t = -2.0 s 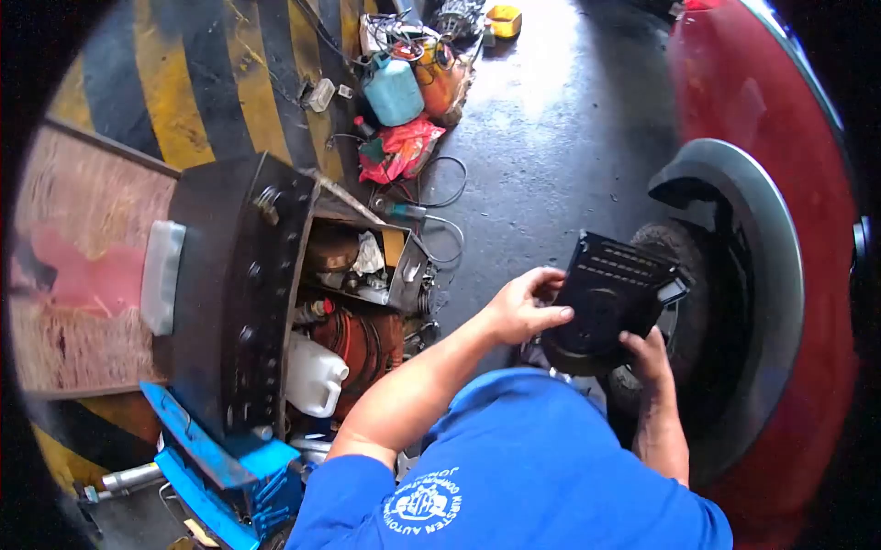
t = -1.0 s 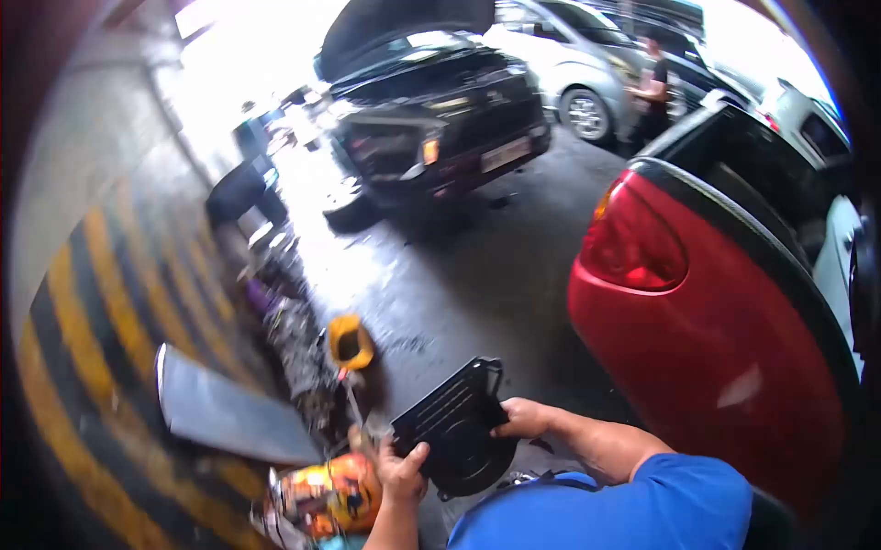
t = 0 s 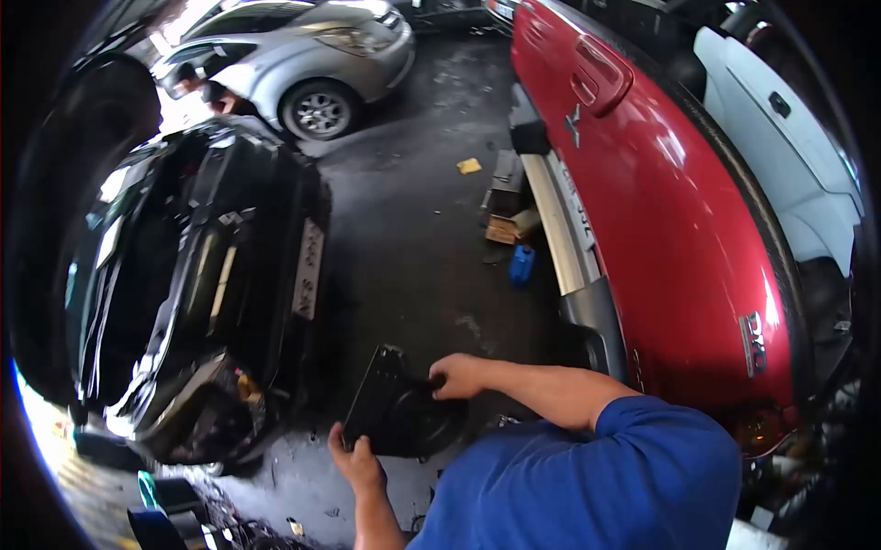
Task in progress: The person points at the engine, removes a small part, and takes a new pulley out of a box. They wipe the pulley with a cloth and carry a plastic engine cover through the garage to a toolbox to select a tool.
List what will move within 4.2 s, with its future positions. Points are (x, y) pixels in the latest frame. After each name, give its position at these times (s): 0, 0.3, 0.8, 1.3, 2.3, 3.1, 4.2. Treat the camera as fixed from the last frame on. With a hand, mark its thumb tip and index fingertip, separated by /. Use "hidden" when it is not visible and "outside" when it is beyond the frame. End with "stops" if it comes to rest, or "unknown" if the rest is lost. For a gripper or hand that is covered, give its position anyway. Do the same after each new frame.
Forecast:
black plastic engine cover: (399, 408) (422, 255) (390, 151) (359, 100) (310, 80) (300, 93) (444, 96)
left hand: (366, 439)/(351, 425) (380, 267)/(380, 259) (365, 169)/(364, 170) (338, 103)/(338, 105) (297, 76)/(298, 82) (289, 93)/(289, 98) (444, 84)/(449, 86)
right hand: (440, 397)/(438, 383) (455, 261)/(457, 257) (416, 140)/(419, 140) (379, 95)/(381, 96) (324, 80)/(324, 82) (310, 88)/(316, 91) (453, 113)/(450, 120)

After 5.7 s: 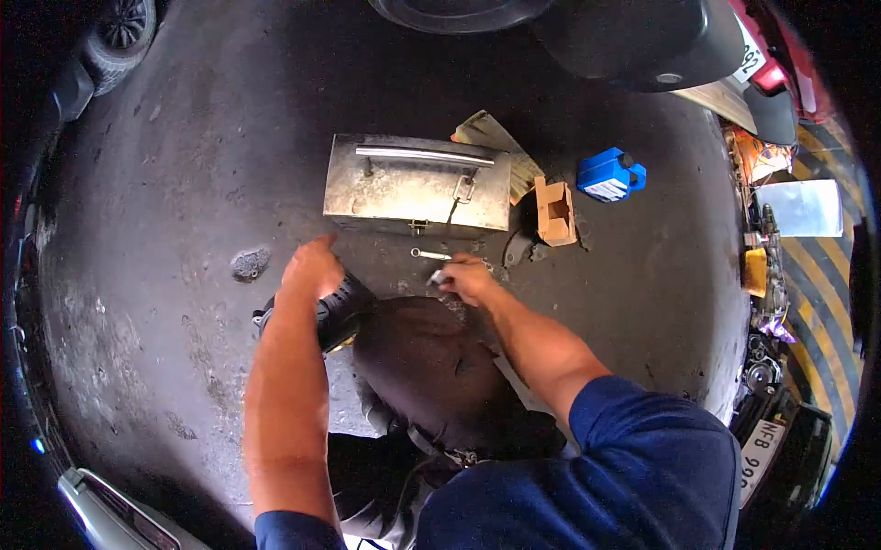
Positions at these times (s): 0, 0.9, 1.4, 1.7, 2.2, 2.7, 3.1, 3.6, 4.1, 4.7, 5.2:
black plastic engine cover: (335, 312) (403, 305) (354, 271) (336, 309) (328, 311) (269, 345) (235, 418) hidden hidden hidden hidden
metal toolbox with hinged lid: (417, 184) (425, 182) (442, 160) (433, 153) (429, 164) (414, 186) (413, 190) (413, 190) hidden hidden hidden
left hand: (332, 260)/(327, 232) (422, 249)/(414, 247) (367, 217)/(363, 193) (334, 259)/(330, 231) (310, 267)/(307, 249) (234, 309)/(226, 291) (192, 394)/(181, 374) unknown
right hand: (440, 274)/(441, 272) (510, 224)/(516, 227) (545, 142)/(543, 146) (546, 108)/(540, 114) (538, 146)/(533, 152) (493, 227)/(504, 226) (472, 251)/(475, 258) (373, 507)/(391, 511) unknown

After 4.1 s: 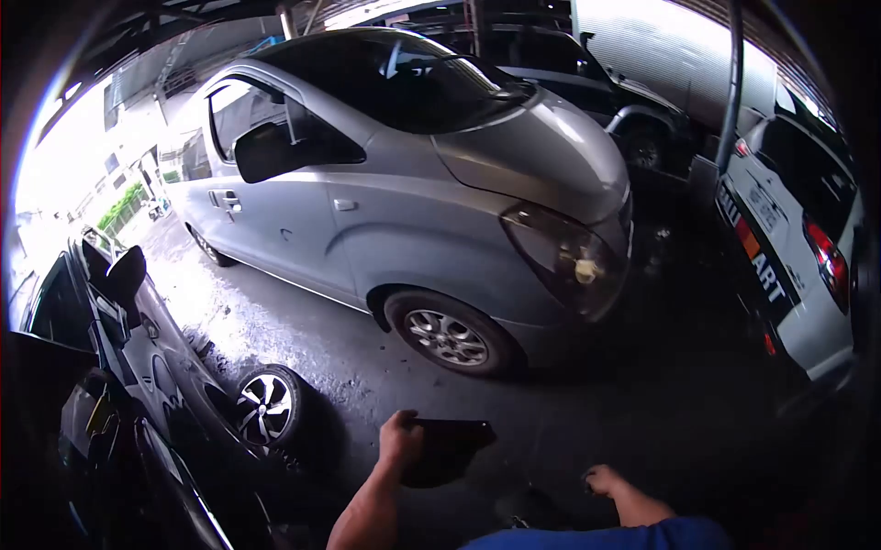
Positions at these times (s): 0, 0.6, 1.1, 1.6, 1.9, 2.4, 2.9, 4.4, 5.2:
black plastic engine cover: (443, 450) (255, 338) (216, 289) (184, 251) (167, 255) (168, 237) (158, 239) (183, 199) (210, 176)
left hand: (418, 429)/(415, 415) (232, 345)/(231, 342) (201, 296)/(201, 294) (173, 257)/(173, 256) (157, 260)/(157, 259) (161, 241)/(161, 241) (152, 245)/(152, 245) (180, 201)/(181, 201) (208, 177)/(208, 178)
right hand: (585, 478)/(582, 479) (328, 322)/(325, 327) (288, 293)/(290, 296) (209, 271)/(210, 273) (184, 256)/(186, 260) (173, 233)/(176, 234) (160, 234)/(162, 234) (184, 197)/(186, 197) (211, 174)/(213, 174)

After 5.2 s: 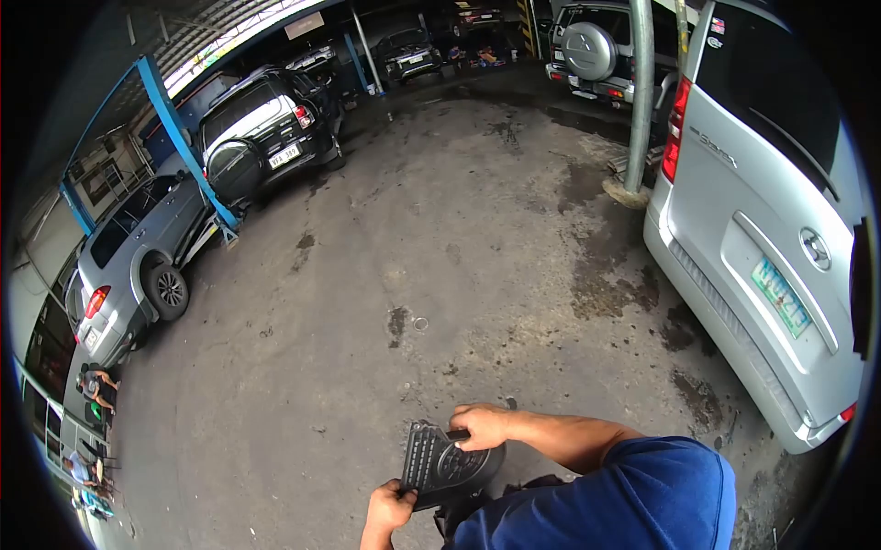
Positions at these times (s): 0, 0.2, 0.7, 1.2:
black plastic engine cover: (449, 465) (426, 358) (378, 209) (370, 155)
left hand: (416, 493)/(409, 495) (389, 379)/(384, 380) (353, 220)/(352, 224) (355, 163)/(353, 166)
right hand: (464, 446)/(459, 433) (441, 343)/(444, 332) (389, 200)/(393, 198) (377, 148)/(380, 147)

